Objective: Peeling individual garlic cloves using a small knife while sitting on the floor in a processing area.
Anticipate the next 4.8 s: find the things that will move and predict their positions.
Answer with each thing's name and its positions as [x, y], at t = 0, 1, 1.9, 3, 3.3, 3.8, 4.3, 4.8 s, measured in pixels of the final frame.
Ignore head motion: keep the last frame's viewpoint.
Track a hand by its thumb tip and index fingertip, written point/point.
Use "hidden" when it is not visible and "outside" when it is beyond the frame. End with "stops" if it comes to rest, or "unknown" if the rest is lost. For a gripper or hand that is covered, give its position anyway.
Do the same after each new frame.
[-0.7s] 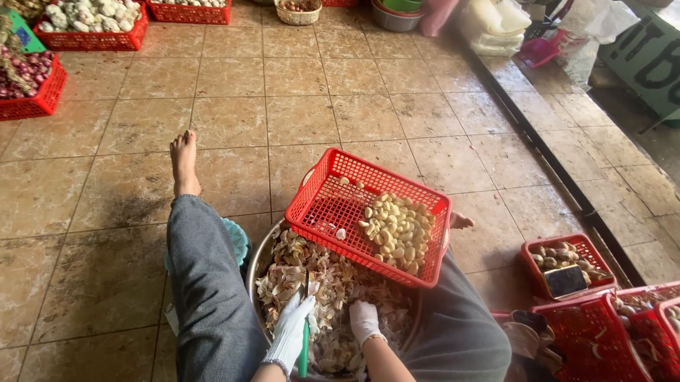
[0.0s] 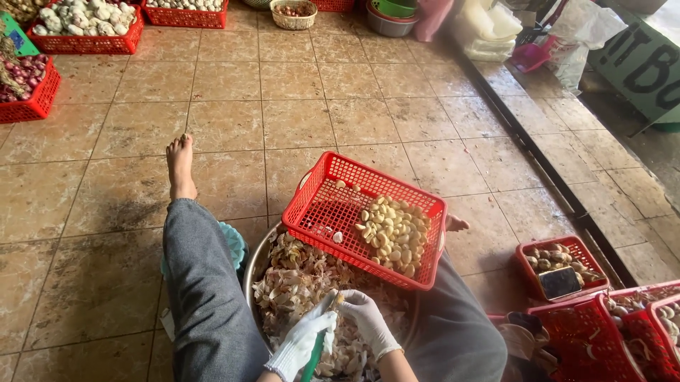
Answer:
small green-handled knife: [320, 340] [319, 339] [312, 327] [302, 335] [302, 338] [305, 336] [297, 328] [298, 330]
garlic clove: [339, 299] [339, 302] [330, 299] [360, 250] hidden hidden hidden hidden
right hand: [340, 303]/[339, 295] [337, 305]/[334, 300] [335, 298]/[330, 295] [370, 278]/[362, 266] [363, 307]/[362, 307] [356, 368]/[356, 319] [335, 307]/[330, 304] [362, 314]/[361, 312]

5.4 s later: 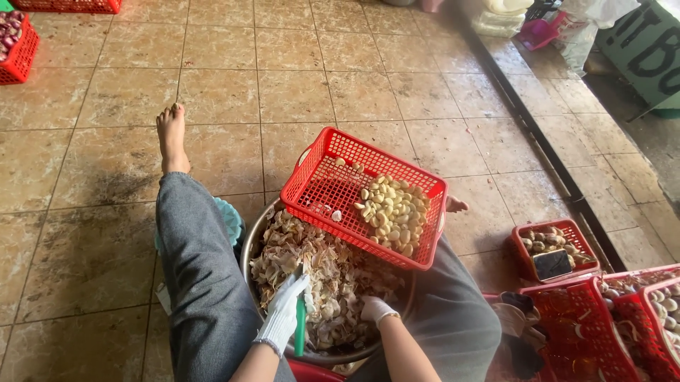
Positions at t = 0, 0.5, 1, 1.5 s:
small green-handled knife: [301, 309] [313, 323] [314, 318] [325, 297]
right hand: [366, 314]/[361, 305] [342, 286]/[333, 275] [348, 281]/[343, 270] [344, 284]/[340, 278]

